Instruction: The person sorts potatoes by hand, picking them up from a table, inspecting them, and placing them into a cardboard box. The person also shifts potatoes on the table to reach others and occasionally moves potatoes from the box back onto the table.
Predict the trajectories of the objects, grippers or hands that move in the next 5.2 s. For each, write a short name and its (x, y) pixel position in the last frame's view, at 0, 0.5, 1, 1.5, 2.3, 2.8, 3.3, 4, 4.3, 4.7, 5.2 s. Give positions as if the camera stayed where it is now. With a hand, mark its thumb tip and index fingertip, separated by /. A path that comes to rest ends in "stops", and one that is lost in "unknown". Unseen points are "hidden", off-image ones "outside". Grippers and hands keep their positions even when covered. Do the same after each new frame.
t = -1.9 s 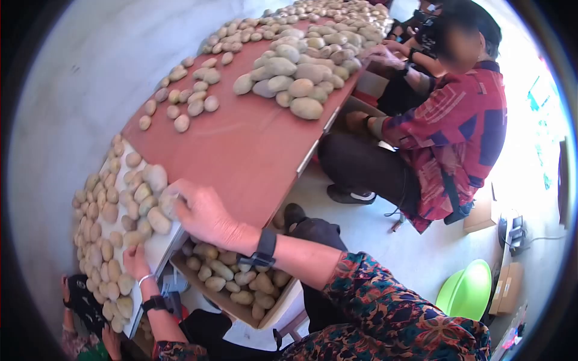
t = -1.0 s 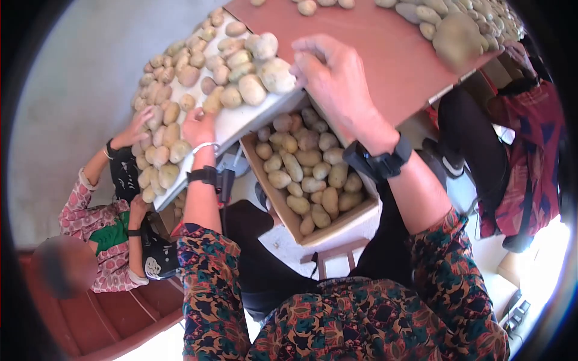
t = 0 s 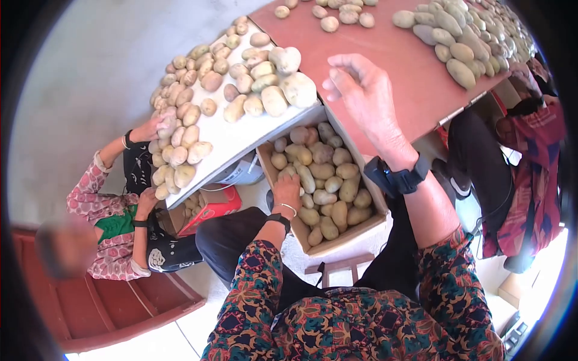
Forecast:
pale yellow oval potato: (287, 174) (262, 156) (234, 123) stops
tan oval potato: hidden hidden hidden hidden hidden hidden hidden (307, 203) (319, 214) (322, 213) (301, 176)
left hand: (295, 193)/(295, 182) (272, 159)/(254, 151) (240, 128)/(224, 124) (253, 153)/(245, 147) (308, 202)/(299, 190) (313, 194)/(310, 183) (334, 192)/(330, 179) (309, 202)/(310, 195) (316, 221)/(317, 208) (321, 219)/(318, 212) (297, 183)/(298, 173)
right hand: (336, 73)/(330, 65) (325, 75)/(320, 66) (322, 69)/(316, 62) (332, 63)/(326, 59) (339, 61)/(334, 58) (341, 63)/(336, 59) (338, 65)/(332, 61) (331, 64)/(327, 65) (332, 67)/(326, 69) (335, 69)/(329, 69) (326, 72)/(320, 66)

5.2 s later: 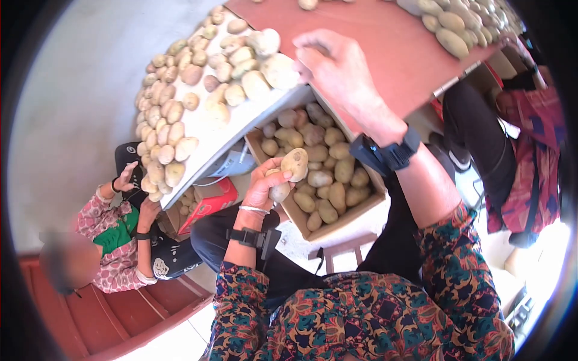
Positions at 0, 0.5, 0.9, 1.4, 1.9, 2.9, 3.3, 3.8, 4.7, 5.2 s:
tan oval potato: (294, 165) (191, 120) (191, 112) (243, 110) (262, 92) (318, 46) (303, 41) (293, 43) stops
left hand: (289, 173)/(290, 161) (191, 120)/(184, 117) (187, 98)/(182, 99) (214, 106)/(232, 88) (223, 89)/(248, 79) (242, 103)/(256, 98) (235, 106)/(247, 101) (229, 109)/(239, 104) (209, 110)/(216, 104) (201, 116)/(208, 110)
right hand: (305, 53)/(298, 47) (295, 61)/(289, 53) (295, 57)/(291, 52) (245, 117)/(247, 89) (254, 108)/(251, 74) (302, 35)/(318, 40) (305, 39)/(314, 30) (302, 45)/(309, 43) (449, 108)/(435, 68) (338, 192)/(347, 188)

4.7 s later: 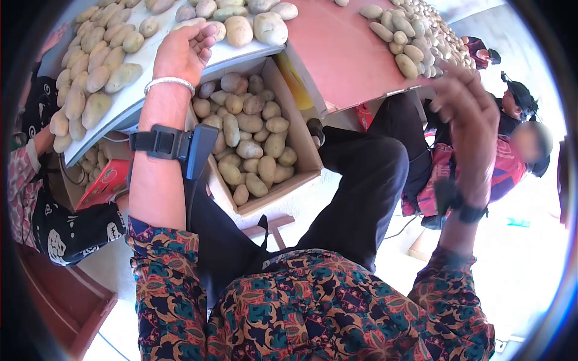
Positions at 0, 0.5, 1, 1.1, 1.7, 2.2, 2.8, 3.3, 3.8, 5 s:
smooth beige potato: (266, 169) (266, 169) (261, 153) (261, 136) (306, 38) (297, 28) stops
cream oval potato: hidden hidden hidden hidden hidden hidden hidden (248, 168) (226, 77) (175, 39)
left hand: (197, 26)/(203, 25) (180, 30)/(189, 28) (160, 36)/(168, 31) (162, 34)/(169, 30) (176, 28)/(183, 26) (207, 31)/(213, 33) (242, 160)/(246, 157) (236, 174)/(238, 162) (225, 75)/(215, 78) (181, 58)/(172, 61)
right hand: (451, 84)/(439, 68) (266, 163)/(274, 162) (257, 155)/(269, 152) (256, 141)/(271, 137) (297, 44)/(317, 38) (306, 39)/(314, 31) (340, 30)/(341, 27) (344, 36)/(339, 31) (344, 33)/(343, 28) (334, 31)/(332, 25)

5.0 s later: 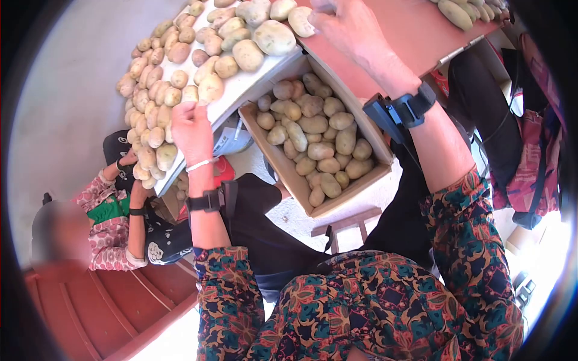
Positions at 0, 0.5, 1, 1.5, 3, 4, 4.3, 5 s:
large blotchy potato: hidden (295, 134) (282, 137) (201, 122) (194, 115) stops
plump yellowish potato: hidden hidden hidden hidden hidden (325, 176) (329, 177) (222, 110)
left hand: (205, 106)/(201, 110) (307, 142)/(289, 138) (282, 139)/(282, 141) (197, 123)/(197, 128) (313, 176)/(309, 173) (332, 181)/(324, 176) (333, 176)/(321, 174) (218, 104)/(227, 106)
right hand: (317, 16)/(318, 7) (312, 12)/(314, 8) (308, 15)/(308, 5) (305, 20)/(307, 6) (321, 14)/(322, 10) (320, 27)/(321, 14) stops

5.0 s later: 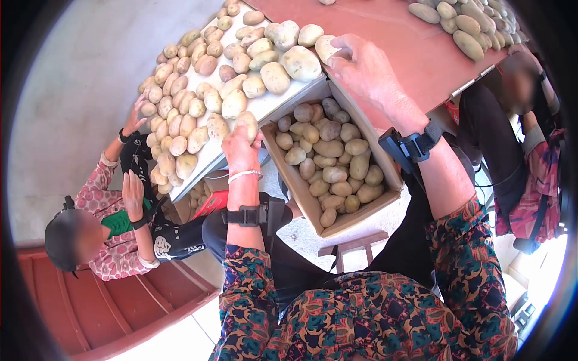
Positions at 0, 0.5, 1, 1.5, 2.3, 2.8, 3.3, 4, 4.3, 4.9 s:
oblong pinkish potato: hidden hidden hidden hidden hidden hidden (287, 145) (294, 127) (305, 124) (297, 63)
small round golden potato: hidden hidden hidden hidden hidden hidden hidden (286, 145) (288, 149) (259, 97)
left hand: (242, 120)/(250, 123) (252, 124)/(255, 135) (239, 128)/(250, 132) (243, 129)/(252, 134) (310, 140)/(309, 126) (316, 171)/(320, 157) (278, 132)/(277, 138) (285, 123)/(292, 127) (285, 115)/(303, 124) (242, 80)/(264, 78)
right hand: (340, 59)/(337, 46) (340, 59)/(337, 46) (339, 60)/(336, 46) (337, 54)/(335, 50) (338, 50)/(334, 46) (326, 62)/(326, 50) (331, 65)/(328, 53) (333, 67)/(333, 54) (329, 73)/(334, 60) (296, 56)/(299, 64)

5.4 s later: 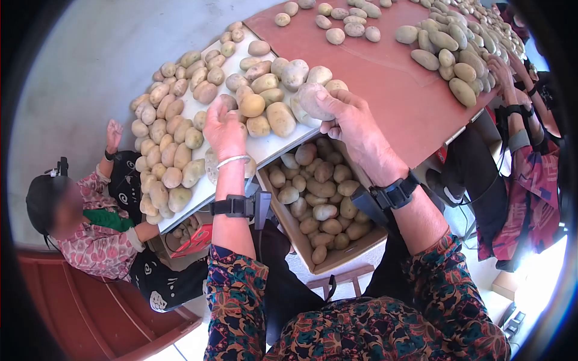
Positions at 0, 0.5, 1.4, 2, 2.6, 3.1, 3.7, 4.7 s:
oblong pinkish potato: (315, 101) (297, 83) (277, 94) stops
brownish oval potato: hidden hidden hidden (314, 206) (261, 142) stops
left hand: (232, 109)/(222, 98) (221, 116)/(215, 108) (310, 194)/(315, 185) (330, 218)/(317, 205) (261, 148)/(241, 135) (263, 149)/(248, 135) (315, 170)/(308, 157) (345, 208)/(344, 210)
right hand: (318, 92)/(314, 100) (301, 89)/(302, 77) (366, 72)/(367, 62) (374, 82)/(370, 72) (371, 89)/(364, 75) (367, 89)/(361, 76) (365, 82)/(361, 73) (367, 80)/(364, 70)

